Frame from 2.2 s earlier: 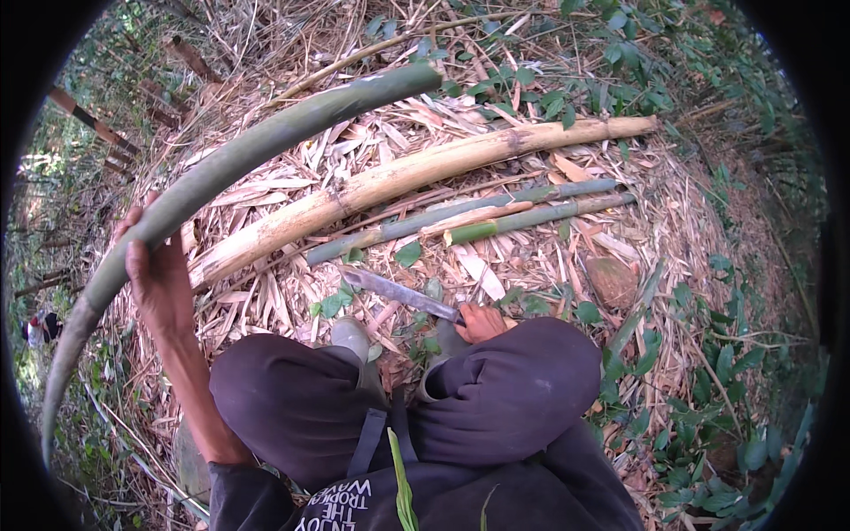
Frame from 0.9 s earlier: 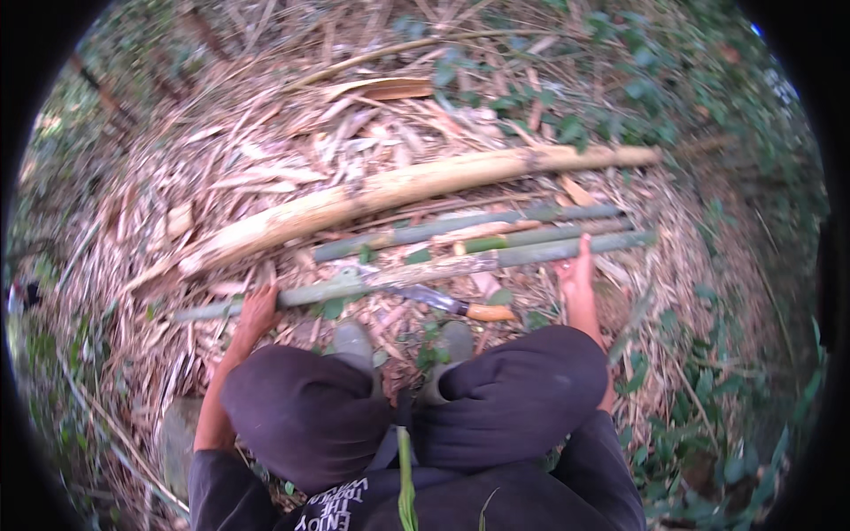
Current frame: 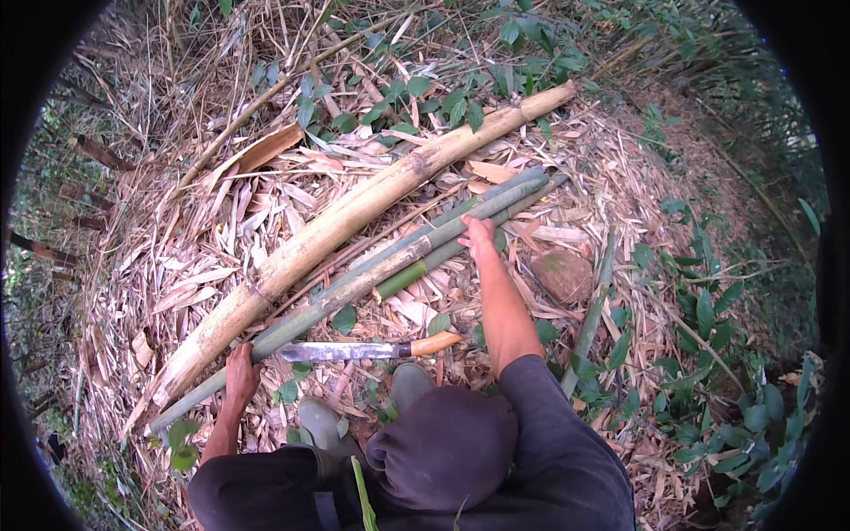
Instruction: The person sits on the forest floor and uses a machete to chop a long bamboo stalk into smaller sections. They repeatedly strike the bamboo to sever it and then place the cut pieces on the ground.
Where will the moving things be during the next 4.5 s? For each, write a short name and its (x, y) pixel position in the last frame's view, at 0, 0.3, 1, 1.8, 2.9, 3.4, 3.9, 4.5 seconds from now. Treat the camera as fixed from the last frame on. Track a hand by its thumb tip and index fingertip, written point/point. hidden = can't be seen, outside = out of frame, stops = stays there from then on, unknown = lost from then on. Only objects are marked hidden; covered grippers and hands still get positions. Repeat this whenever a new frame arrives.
long green bamboo stalk: (359, 284) (360, 285) (346, 297) (344, 311) (344, 308) (340, 307) (345, 307) (270, 334)
left hand: (261, 367)/(251, 350) (267, 363)/(257, 343) (276, 363)/(266, 343) (271, 374)/(258, 358) (259, 376)/(258, 356) (242, 375)/(232, 360) (208, 395)/(215, 398) (147, 404)/(150, 401)
right hand: (461, 214)/(467, 215) (459, 218)/(477, 208) (452, 222)/(473, 211) (479, 213)/(496, 205) (482, 209)/(497, 202) (487, 202)/(500, 191) (434, 352)/(421, 331) (503, 368)/(502, 351)

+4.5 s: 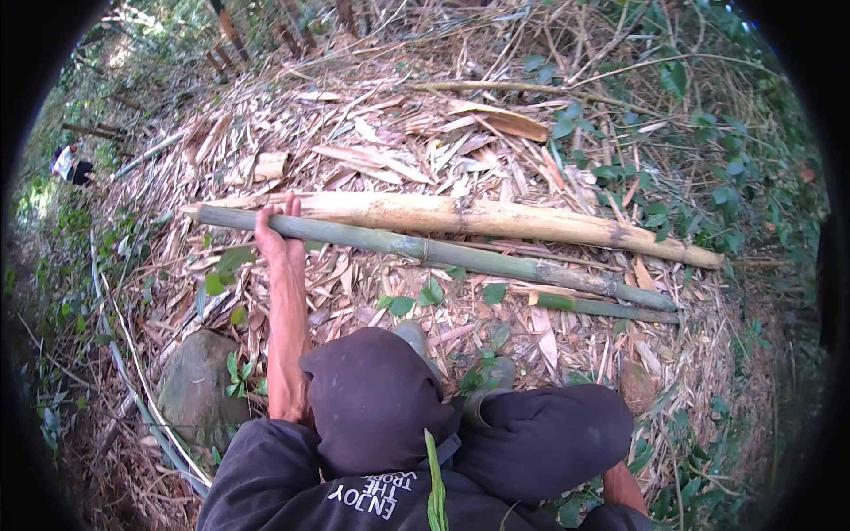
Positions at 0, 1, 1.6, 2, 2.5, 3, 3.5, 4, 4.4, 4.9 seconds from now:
machete with wooden handle: hidden (730, 365) (783, 421) (680, 309) (749, 338) (757, 323) (684, 307) hidden (693, 302) hidden
long green bamboo stalk: (445, 252) (591, 133) (588, 154) (598, 162) (600, 169) (604, 169) (599, 180) (611, 183) (611, 183) (601, 192)
left hand: (270, 205)/(272, 205) (666, 66)/(659, 67) (693, 126)/(677, 130) (713, 159)/(698, 137) (719, 147)/(705, 162) (758, 188)/(739, 176) (740, 193)/(718, 202) (757, 175)/(734, 182) (760, 199)/(739, 196) (736, 175)/(715, 182)
right hand: (577, 410)/(581, 399) (654, 386)/(653, 378) (695, 384)/(708, 378) (627, 354)/(629, 350) (660, 374)/(668, 365) (672, 374)/(677, 369) (622, 367)/(621, 370) (745, 459)/(759, 444) (625, 365)/(623, 368) (748, 503)/(758, 492)

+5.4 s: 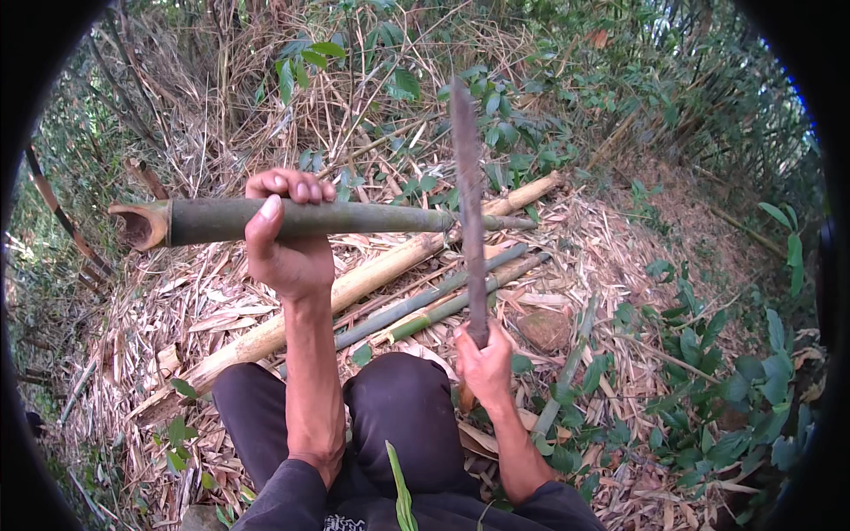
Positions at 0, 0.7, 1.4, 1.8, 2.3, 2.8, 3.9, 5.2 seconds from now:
machete with wooden handle: (473, 232) (414, 310) (445, 295) (467, 336) (478, 342) hidden (411, 271) (347, 289)
long green bamboo stalk: (372, 218) (433, 273) (433, 273) (433, 273) (434, 271) (465, 297) (173, 258) (233, 223)
short green bamboo offcut with slanted end: hidden (321, 233) (293, 215) (197, 256) (201, 277) stops
left hand: (266, 202)/(276, 185) (336, 220)/(343, 226) (345, 211)/(333, 196) (259, 216)/(258, 204) (398, 302)/(395, 298) (461, 334)/(456, 326) (128, 191)/(130, 197) (229, 180)/(223, 188)
right hand: (457, 331)/(462, 337) (442, 376)/(445, 376) (449, 354)/(456, 368) (463, 392)/(467, 403) (472, 385)/(476, 394) (486, 297)/(489, 309) (413, 331)/(419, 337) (361, 331)/(371, 329)

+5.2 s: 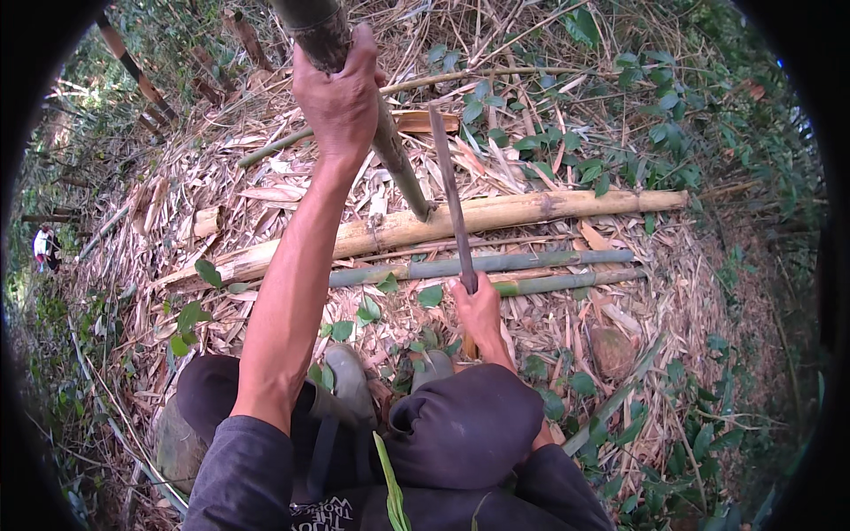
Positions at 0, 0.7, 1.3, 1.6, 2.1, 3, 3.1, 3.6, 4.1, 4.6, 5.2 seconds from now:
machete with wooden handle: (457, 226) (447, 214) (443, 227) (603, 160) (457, 255) (592, 121) (653, 213) (454, 262) (445, 242) stops
long green bamboo stalk: (365, 100) (357, 96) (358, 93) (349, 90) (325, 37) (348, 86) (338, 90) (337, 79) (375, 70) (331, 88) (328, 78)
left hand: (369, 31)/(352, 40) (361, 33)/(352, 45) (369, 40)/(355, 51) (365, 41)/(353, 56) (395, 21)/(363, 25) outside outside outside outside unknown
right hand: (453, 282)/(464, 283) (450, 265)/(459, 269) (449, 276)/(454, 281) (462, 210)/(462, 210) (453, 283)/(462, 285) (499, 174)/(500, 170) (508, 182)/(515, 174) (457, 296)/(462, 298) (441, 282)/(445, 286) stops

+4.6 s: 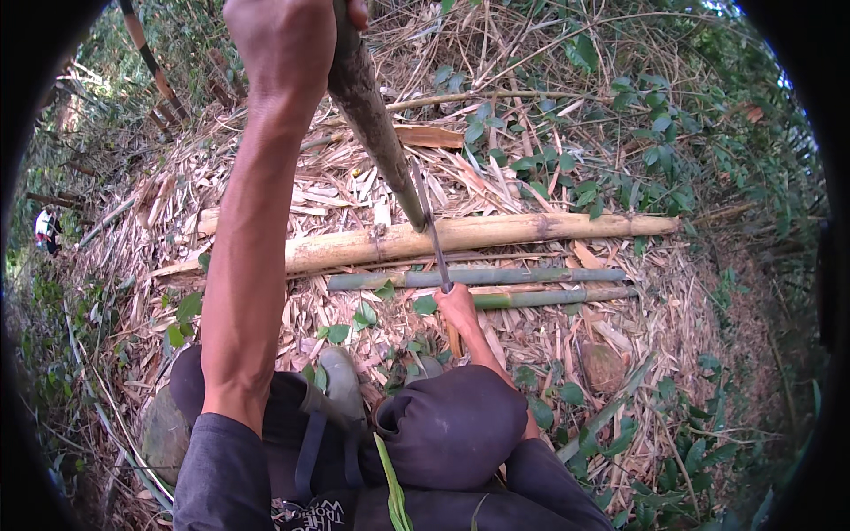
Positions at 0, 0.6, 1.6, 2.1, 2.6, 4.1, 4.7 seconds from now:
machete with wooden handle: (437, 248) (436, 253) (423, 195) (423, 196) (417, 211) (416, 216) (408, 205)
long green bamboo stalk: (356, 90) (353, 86) (297, 97) (289, 102) (296, 101) (274, 128) (268, 129)
left hand: outside outside outside/(270, 5) outside/(248, 17) outside/(265, 13) (205, 56)/(220, 41) (202, 56)/(214, 47)
right hand: (437, 293)/(442, 298) (439, 293)/(445, 297) (418, 264)/(428, 269) (421, 266)/(428, 270) (418, 276)/(424, 280) (423, 281)/(428, 283) (416, 276)/(421, 278)

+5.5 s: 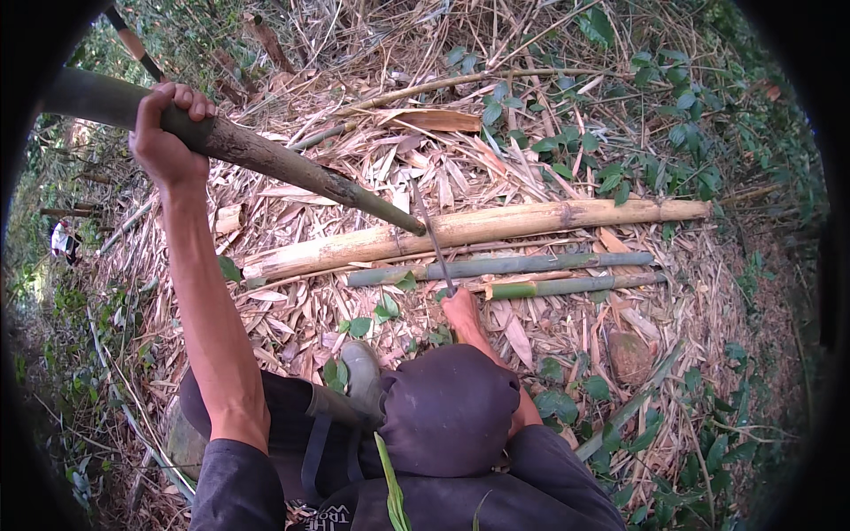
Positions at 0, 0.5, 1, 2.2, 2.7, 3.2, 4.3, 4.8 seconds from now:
machete with wooden handle: (437, 252) (432, 261) (433, 260) (513, 232) (470, 249) (450, 273) (450, 237) (454, 256)
long green bamboo stalk: (239, 146) (222, 151) (178, 218) (238, 270) (294, 301) (299, 307) (240, 305) (241, 305)
left hand: (158, 93)/(158, 93) (150, 101)/(155, 101) (138, 213)/(141, 208) (167, 285)/(177, 289) (221, 324)/(232, 331) (232, 333)/(223, 347) (347, 271)/(319, 269) (350, 269)/(318, 276)
right hand: (438, 293)/(444, 291) (435, 290)/(444, 289) (431, 304)/(437, 306) (526, 304)/(534, 305) (480, 306)/(492, 307) (463, 301)/(475, 298) (459, 287)/(470, 284) (457, 286)/(470, 280)

